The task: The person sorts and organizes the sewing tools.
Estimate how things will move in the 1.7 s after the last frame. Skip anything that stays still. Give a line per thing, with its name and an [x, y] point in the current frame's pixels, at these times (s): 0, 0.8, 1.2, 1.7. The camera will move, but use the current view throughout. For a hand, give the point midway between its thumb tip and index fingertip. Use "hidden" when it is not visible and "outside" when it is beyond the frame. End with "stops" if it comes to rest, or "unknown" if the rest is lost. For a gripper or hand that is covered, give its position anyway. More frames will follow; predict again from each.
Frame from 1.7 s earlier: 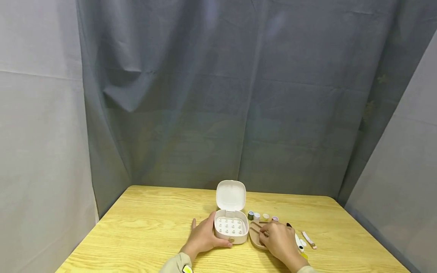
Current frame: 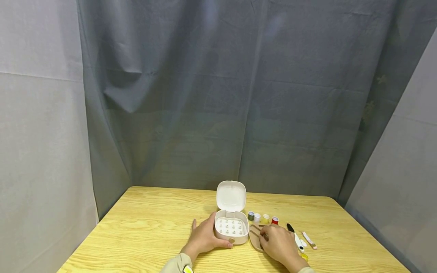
right hand: [265, 233] [268, 225] [275, 219] [278, 215]

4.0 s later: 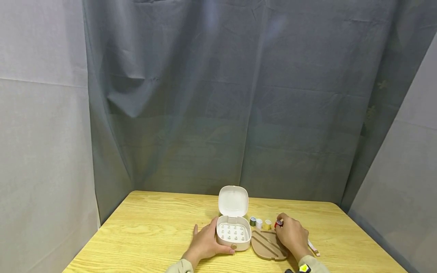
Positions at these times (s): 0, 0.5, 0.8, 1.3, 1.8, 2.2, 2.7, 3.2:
red thread spool: [279, 224] [278, 222] [276, 220] [268, 216] [259, 215] [251, 216] [239, 221] [232, 222]
right hand: [282, 220] [282, 218] [280, 216] [272, 213] [263, 212] [255, 213] [244, 217] [238, 219]

